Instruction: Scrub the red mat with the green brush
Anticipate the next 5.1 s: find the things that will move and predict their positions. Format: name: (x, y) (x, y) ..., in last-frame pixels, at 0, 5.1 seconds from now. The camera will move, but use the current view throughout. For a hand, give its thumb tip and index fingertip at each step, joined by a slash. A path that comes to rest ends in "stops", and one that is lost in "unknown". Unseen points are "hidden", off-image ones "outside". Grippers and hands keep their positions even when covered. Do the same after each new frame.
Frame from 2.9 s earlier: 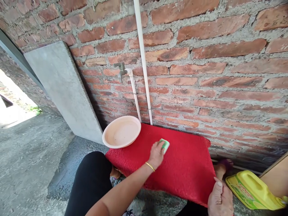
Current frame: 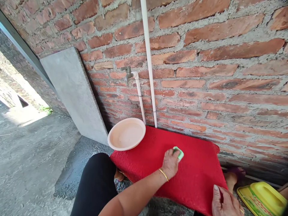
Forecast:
green scrub brush: (177, 154) (154, 162)
left hand: (177, 160)/(180, 153) (141, 158)/(147, 154)
right hand: (215, 189)/(218, 186) (166, 172)/(170, 163)

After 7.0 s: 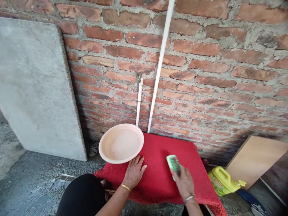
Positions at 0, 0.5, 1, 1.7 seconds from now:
green scrub brush: (174, 167) (198, 171) (165, 164) (173, 160)
right hand: (175, 169)/(179, 166) (196, 172)/(202, 173) (166, 167)/(169, 162) (174, 163)/(177, 160)

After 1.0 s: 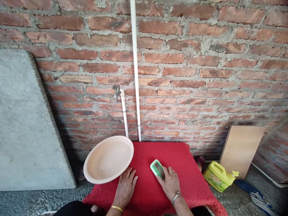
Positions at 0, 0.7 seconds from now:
green scrub brush: (158, 170) (166, 165)
right hand: (160, 174)/(163, 168) (167, 168)/(170, 164)

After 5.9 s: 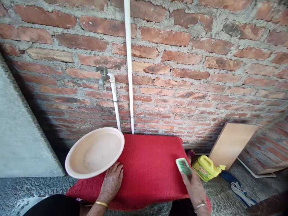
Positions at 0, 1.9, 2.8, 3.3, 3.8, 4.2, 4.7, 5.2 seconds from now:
green scrub brush: (184, 169) (159, 147) (150, 139) (140, 135) (138, 142) (136, 147) (171, 144) (160, 150)
right hand: (184, 172)/(188, 169) (159, 149)/(162, 146) (150, 141)/(154, 139) (137, 135)/(143, 135) unknown

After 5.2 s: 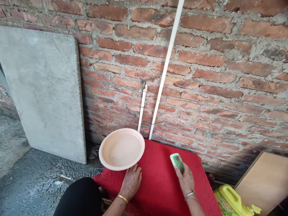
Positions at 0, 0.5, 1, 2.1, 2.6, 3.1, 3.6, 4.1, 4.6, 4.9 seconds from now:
green scrub brush: (178, 163) (162, 160) (193, 180) (177, 179) (150, 166) (182, 176) (190, 182) (199, 187) (157, 182) (193, 189)
right hand: (178, 166)/(181, 163) (162, 162)/(165, 160) (191, 182)/(197, 183) (175, 175)/(175, 171) (147, 165)/(146, 162) (181, 168)/(180, 167) (147, 168)/(146, 165) (197, 178)/(196, 178) (156, 176)/(154, 173) (192, 184)/(190, 182)

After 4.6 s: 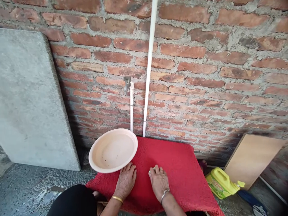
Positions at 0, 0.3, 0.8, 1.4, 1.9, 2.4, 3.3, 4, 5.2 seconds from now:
green scrub brush: (153, 176) (187, 177) (152, 164) (182, 160) (171, 159) (164, 154) (154, 146) (174, 145) hidden
right hand: (151, 172)/(149, 169) (185, 173)/(184, 171) (149, 159)/(150, 158) (180, 154)/(180, 154) (168, 152)/(169, 152) unknown

